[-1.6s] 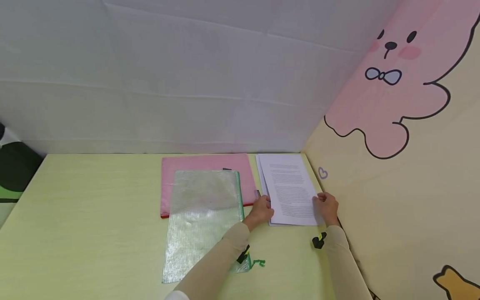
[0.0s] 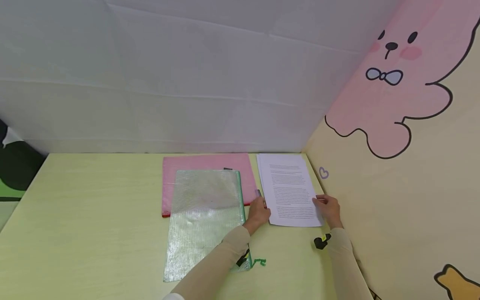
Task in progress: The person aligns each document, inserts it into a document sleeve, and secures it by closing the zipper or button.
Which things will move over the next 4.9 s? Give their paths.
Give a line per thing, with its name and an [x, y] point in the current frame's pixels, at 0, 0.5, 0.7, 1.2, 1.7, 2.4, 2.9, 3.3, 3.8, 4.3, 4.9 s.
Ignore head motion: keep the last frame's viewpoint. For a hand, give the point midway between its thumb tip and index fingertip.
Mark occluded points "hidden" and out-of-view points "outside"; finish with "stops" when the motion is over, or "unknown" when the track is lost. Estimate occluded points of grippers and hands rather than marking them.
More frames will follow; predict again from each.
white printed document: [289, 189] [290, 190] [290, 190] [293, 188] [293, 188] [288, 184] [289, 180] [294, 183] [300, 188] [300, 191] [296, 195]
left hand: [261, 206] [260, 207] [260, 206] [259, 203] [257, 196] [253, 187] [254, 186] [256, 190] [256, 197] stops
right hand: [308, 199] [310, 197] [309, 197] [312, 197] [312, 198] [305, 199] [306, 194] [312, 194] [316, 200] [317, 207] [315, 205]

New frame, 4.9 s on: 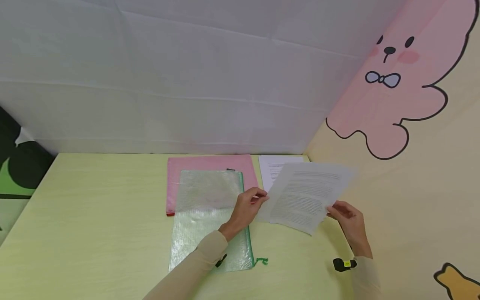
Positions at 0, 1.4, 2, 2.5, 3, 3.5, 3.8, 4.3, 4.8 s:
white printed document: [302, 197] [293, 203] [293, 206] [288, 206] [287, 205] [287, 204] [287, 202] [282, 201] [275, 205]
left hand: [262, 197] [250, 203] [241, 213] [237, 212] [237, 213] [235, 212] [235, 212] [232, 207] [230, 203]
right hand: [321, 206] [313, 206] [313, 208] [309, 209] [309, 207] [309, 204] [309, 202] [304, 201] [298, 201]

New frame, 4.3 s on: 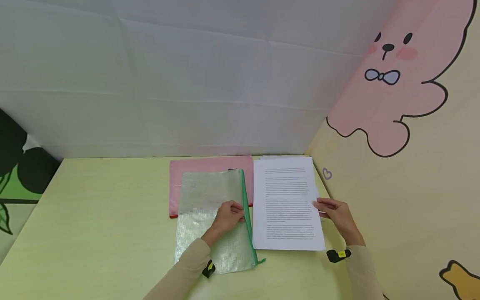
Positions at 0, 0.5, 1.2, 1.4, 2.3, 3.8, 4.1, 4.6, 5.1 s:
white printed document: [287, 203] [279, 207] [276, 213] [273, 213] [257, 212] [239, 220] [235, 221] [229, 222] [223, 220]
clear document sleeve with green zipper: [215, 220] [213, 218] [218, 224] [219, 224] [217, 219] [224, 227] [225, 227] [225, 227] [224, 223]
left hand: [237, 211] [234, 207] [239, 213] [240, 213] [238, 209] [247, 213] [247, 213] [247, 212] [245, 209]
right hand: [309, 202] [302, 202] [296, 206] [293, 207] [278, 206] [259, 211] [255, 213] [250, 213] [247, 212]

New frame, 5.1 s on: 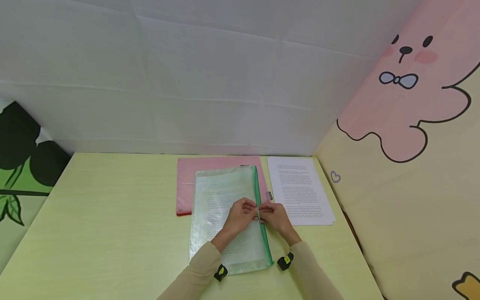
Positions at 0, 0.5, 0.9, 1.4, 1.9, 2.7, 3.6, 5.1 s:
left hand: [250, 207] [251, 208] [252, 211] [252, 212] [251, 216] [252, 208] [261, 196] [272, 197]
right hand: [251, 210] [251, 211] [252, 214] [255, 213] [263, 211] [267, 210] [288, 198] [311, 195]

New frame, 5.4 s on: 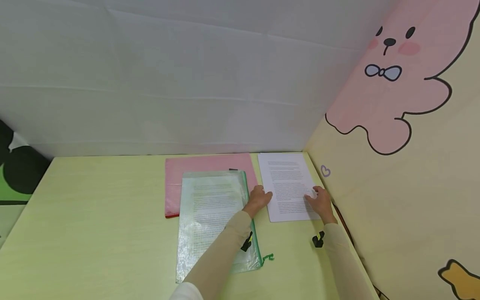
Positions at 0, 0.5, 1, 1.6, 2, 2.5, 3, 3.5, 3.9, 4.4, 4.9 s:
white printed document: [288, 186] [288, 186] [292, 186] [294, 185] [294, 185] [291, 182] [291, 180] [295, 178] [298, 177] [300, 180] [302, 185]
left hand: [260, 192] [261, 196] [266, 198] [266, 198] [265, 198] [260, 195] [256, 193] [257, 194] [258, 195] [255, 198] [256, 202]
right hand: [301, 191] [305, 195] [306, 196] [307, 195] [307, 195] [307, 193] [308, 192] [312, 192] [314, 195] [316, 199] [319, 199]

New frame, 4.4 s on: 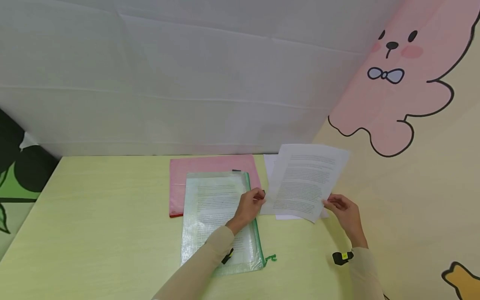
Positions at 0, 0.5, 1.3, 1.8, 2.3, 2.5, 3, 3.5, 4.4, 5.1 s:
white printed document: [303, 182] [305, 186] [309, 189] [308, 187] [304, 188] [302, 191] [298, 195] [298, 200] stops
left hand: [259, 198] [259, 202] [264, 198] [264, 196] [262, 196] [261, 197] [258, 201] [255, 207] [249, 218] [243, 215]

